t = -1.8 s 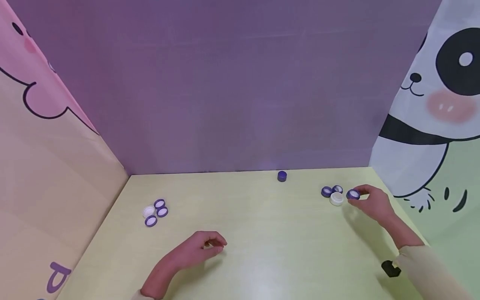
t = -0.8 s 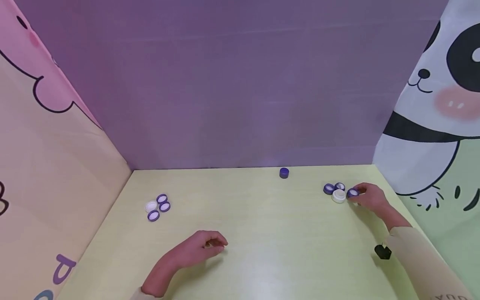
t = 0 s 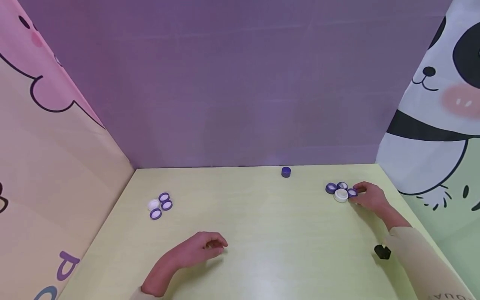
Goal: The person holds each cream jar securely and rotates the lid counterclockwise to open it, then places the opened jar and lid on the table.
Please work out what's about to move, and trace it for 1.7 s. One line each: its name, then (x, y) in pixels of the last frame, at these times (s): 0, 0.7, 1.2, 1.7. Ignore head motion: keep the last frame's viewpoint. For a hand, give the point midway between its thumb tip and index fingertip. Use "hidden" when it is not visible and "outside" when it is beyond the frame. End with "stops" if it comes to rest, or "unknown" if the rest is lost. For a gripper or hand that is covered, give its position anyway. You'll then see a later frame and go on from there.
left hand: (219, 245) (219, 247) (219, 246) (233, 233)
right hand: (342, 194) (343, 194) (343, 186) (315, 179)

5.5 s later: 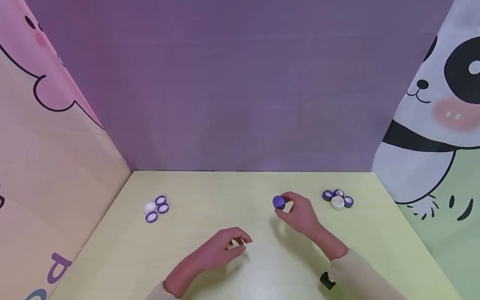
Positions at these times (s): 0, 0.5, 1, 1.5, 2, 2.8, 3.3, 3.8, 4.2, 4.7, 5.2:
small purple cream jar base: (280, 205) (270, 228) (264, 236) (263, 237) (260, 232) stops
purple jar lid with white lining: (278, 201) (267, 225) (260, 233) (257, 236) (254, 232) (253, 234) stops
left hand: (241, 241) (242, 230) (253, 232) (254, 234) (252, 231) (246, 230) (249, 231) (249, 231) (248, 231) stops
right hand: (270, 204) (260, 227) (254, 235) (251, 236) (248, 234) stops

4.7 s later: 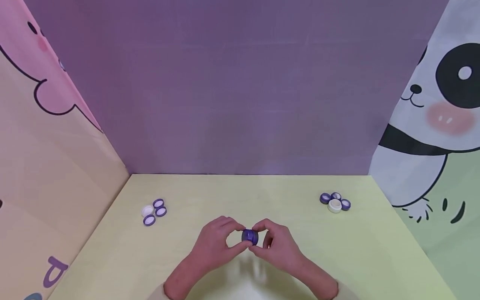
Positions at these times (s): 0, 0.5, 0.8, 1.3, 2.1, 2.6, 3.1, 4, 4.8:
small purple cream jar base: (253, 238) (254, 237) (254, 239) (250, 236) (252, 239) (255, 237) (256, 243) (252, 246) (262, 243)
purple jar lid with white lining: (246, 237) (247, 238) (247, 238) (242, 235) (245, 236) (247, 235) (249, 243) (244, 246) (229, 243)
left hand: (242, 235) (242, 236) (244, 237) (239, 235) (242, 235) (245, 230) (244, 241) (242, 245) (225, 242)
right hand: (243, 238) (244, 236) (244, 239) (240, 237) (242, 238) (244, 237) (245, 242) (243, 247) (254, 243)

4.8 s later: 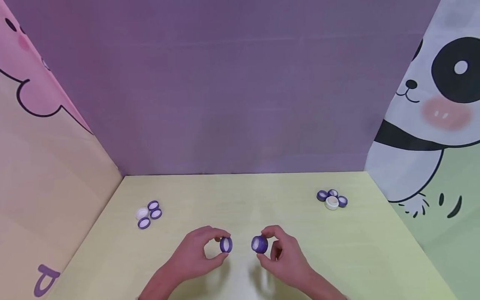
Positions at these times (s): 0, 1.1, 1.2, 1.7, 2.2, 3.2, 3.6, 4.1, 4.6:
small purple cream jar base: (259, 244) (278, 240) (281, 239) (292, 234) (302, 234) (296, 231) stops
purple jar lid with white lining: (226, 245) (180, 231) (174, 230) (147, 231) (129, 228) (126, 219) (127, 220) stops
left hand: (223, 243) (178, 228) (172, 228) (146, 228) (130, 226) (126, 218) (127, 219) stops
right hand: (251, 244) (267, 239) (271, 239) (282, 235) (292, 233) (286, 231) stops

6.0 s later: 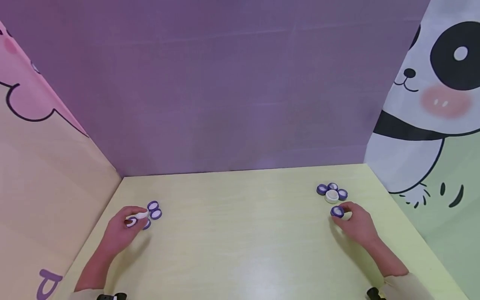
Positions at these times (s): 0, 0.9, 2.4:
small purple cream jar base: (337, 212) (341, 203) (343, 204)
left hand: (144, 213) (173, 217) (186, 249)
right hand: (327, 211) (331, 204) (334, 205)

